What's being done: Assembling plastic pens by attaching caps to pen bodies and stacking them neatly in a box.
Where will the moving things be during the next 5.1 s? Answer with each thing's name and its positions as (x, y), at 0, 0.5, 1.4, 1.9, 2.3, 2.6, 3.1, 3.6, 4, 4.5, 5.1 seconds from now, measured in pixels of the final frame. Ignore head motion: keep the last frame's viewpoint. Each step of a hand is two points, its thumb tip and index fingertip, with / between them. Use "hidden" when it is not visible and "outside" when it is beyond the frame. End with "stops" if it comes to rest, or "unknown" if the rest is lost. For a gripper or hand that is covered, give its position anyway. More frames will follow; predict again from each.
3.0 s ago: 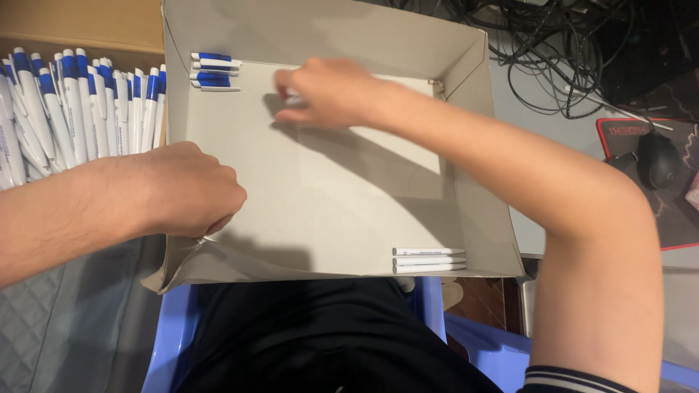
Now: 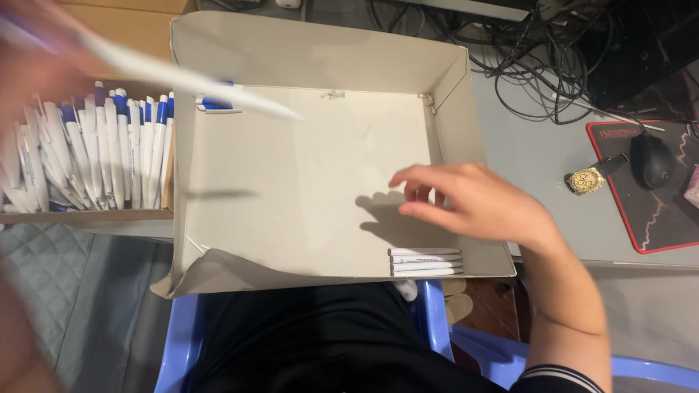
white pen barrel: (197, 85) (363, 191) (373, 184) (372, 184) (374, 182) stops
blue pen cap with white clip: (27, 36) (299, 189) (317, 184) (316, 185) (319, 185) (317, 187) (316, 181) (317, 184) (316, 185) (320, 186) (318, 181)
left hand: (92, 128)/(53, 97) (308, 200)/(291, 194) (307, 196)/(321, 180) (304, 193)/(324, 181) (303, 189)/(329, 174) (300, 186)/(328, 182) (303, 189)/(329, 178) (305, 196)/(324, 181) (308, 195)/(321, 190) (306, 190)/(313, 202) (314, 202)/(324, 181)
right hand: (406, 209)/(396, 190) (401, 200)/(398, 199) (417, 178)/(423, 208) (415, 183)/(420, 207) (414, 182)/(405, 197) (408, 186)/(405, 194) (413, 180)/(407, 194) (415, 176)/(418, 204) (413, 183)/(411, 197) (408, 190)/(410, 193) (414, 175)/(418, 206)

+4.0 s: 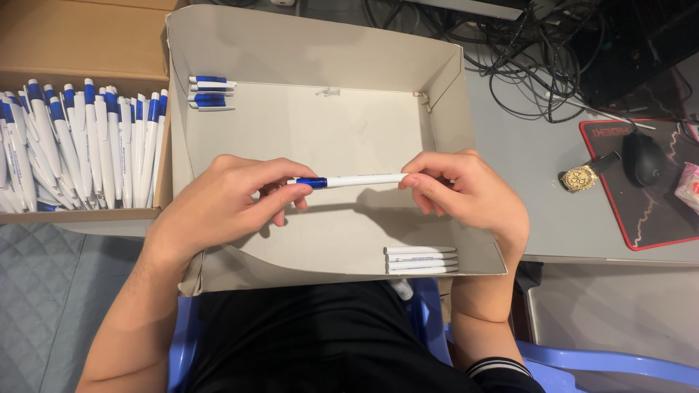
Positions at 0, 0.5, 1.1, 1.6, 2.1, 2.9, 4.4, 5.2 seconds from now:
left hand: (303, 192)/(316, 188) (301, 187)/(308, 200) (309, 199)/(319, 179) (304, 193)/(317, 189) (303, 191)/(314, 192) (307, 195)/(316, 181) (299, 178)/(300, 209) (304, 188)/(309, 189)

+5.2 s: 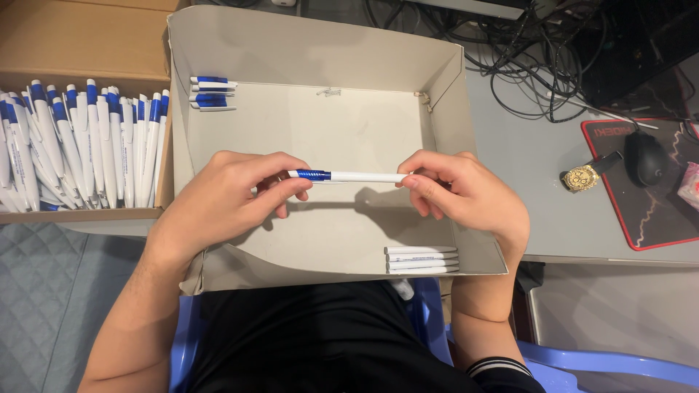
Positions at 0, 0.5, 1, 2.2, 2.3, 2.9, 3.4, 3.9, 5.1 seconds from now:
white pen barrel: (374, 177) (374, 177) (375, 165) (370, 192) (370, 194) (366, 209) (367, 216) (401, 138) (305, 181)
blue pen cap with white clip: (313, 175) (316, 174) (295, 148) (428, 78) (415, 74) (235, 81) (225, 84) (211, 88) (211, 88)
left hand: (304, 187)/(310, 189) (298, 173)/(298, 202) (286, 152)/(301, 140) (409, 69)/(421, 60) (397, 66)/(406, 54) (197, 70)/(204, 76) (199, 86)/(211, 86) (370, 142)/(358, 144) (232, 169)/(261, 178)
right hand: (407, 180)/(405, 191) (406, 186)/(401, 187) (410, 180)/(405, 184) (405, 194)/(401, 197) (406, 196)/(401, 197) (399, 208)/(397, 211) (399, 213)/(395, 213) (433, 146)/(429, 153) (441, 129)/(434, 139)

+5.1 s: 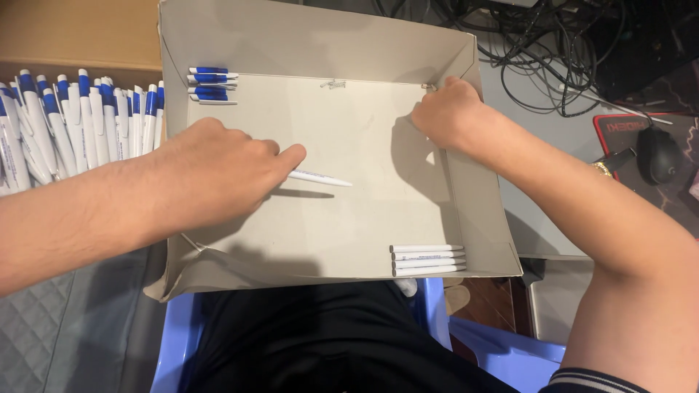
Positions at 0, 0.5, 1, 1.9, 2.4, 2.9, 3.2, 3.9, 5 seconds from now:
white pen barrel: (311, 177) (311, 182) (309, 183) (334, 162) (365, 167) (369, 174) (385, 161) (390, 145) (355, 65)
thin white ink refill: hidden hidden hidden hidden (332, 171) (338, 181) (332, 168) (321, 158) (242, 247)
left hand: (236, 165)/(265, 173) (232, 169)/(258, 178) (236, 170)/(257, 180) (327, 179)/(301, 153) (327, 178)/(295, 171) (325, 178)/(300, 175) (277, 166)/(267, 169) (236, 159)/(233, 167) (174, 205)/(187, 224)
right hand: (450, 122)/(443, 131) (445, 114)/(435, 113) (452, 86)/(450, 95) (344, 170)/(316, 138) (354, 178)/(334, 154) (351, 191)/(341, 164) (364, 170)/(357, 167) (369, 151)/(364, 155) (359, 66)/(367, 66)

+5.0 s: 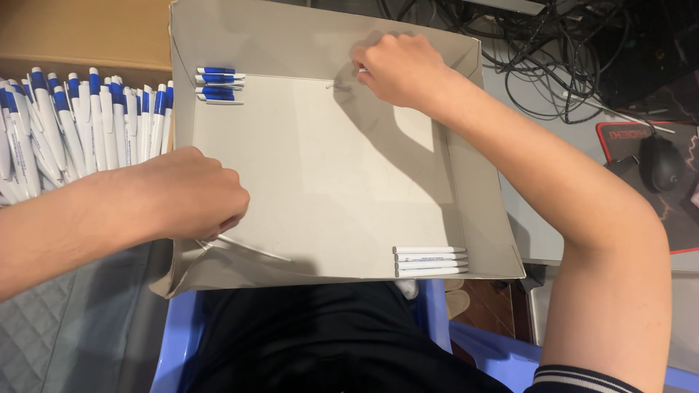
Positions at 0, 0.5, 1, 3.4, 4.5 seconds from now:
white pen barrel: (363, 71) (360, 102) (346, 75) (432, 243) (432, 243)
thin white ink refill: (249, 248) (220, 247) (219, 242) (219, 242) hidden
white pen with blue cap: hidden hidden hidden (229, 93) (367, 197)
left hand: (183, 205)/(195, 224) (185, 207)/(192, 220) (249, 175)/(226, 170) (179, 107)/(202, 121) (322, 214)/(335, 194)
right hand: (367, 72)/(374, 71) (358, 118)/(359, 103) (361, 70)/(363, 66) (402, 227)/(391, 198) (428, 185)/(441, 228)

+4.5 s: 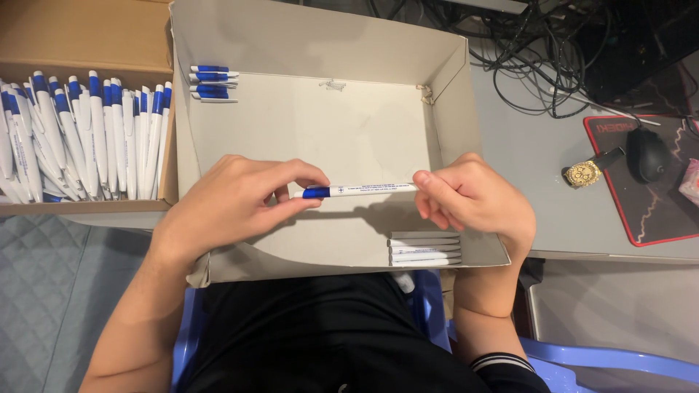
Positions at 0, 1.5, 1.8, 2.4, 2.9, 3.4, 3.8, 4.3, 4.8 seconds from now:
left hand: (315, 207)/(327, 187) (316, 202)/(317, 187) (315, 199)/(316, 188) (316, 196)/(329, 181) (313, 195)/(316, 181) (314, 194)/(317, 182) (312, 192)/(315, 185) (310, 188)/(311, 205) (316, 204)/(323, 174)
right hand: (418, 177)/(432, 219) (411, 182)/(406, 200) (409, 189)/(404, 197) (408, 193)/(405, 192) (415, 181)/(412, 205) (409, 186)/(407, 200) (408, 189)/(407, 192) (407, 194)/(404, 186) (415, 176)/(412, 194)

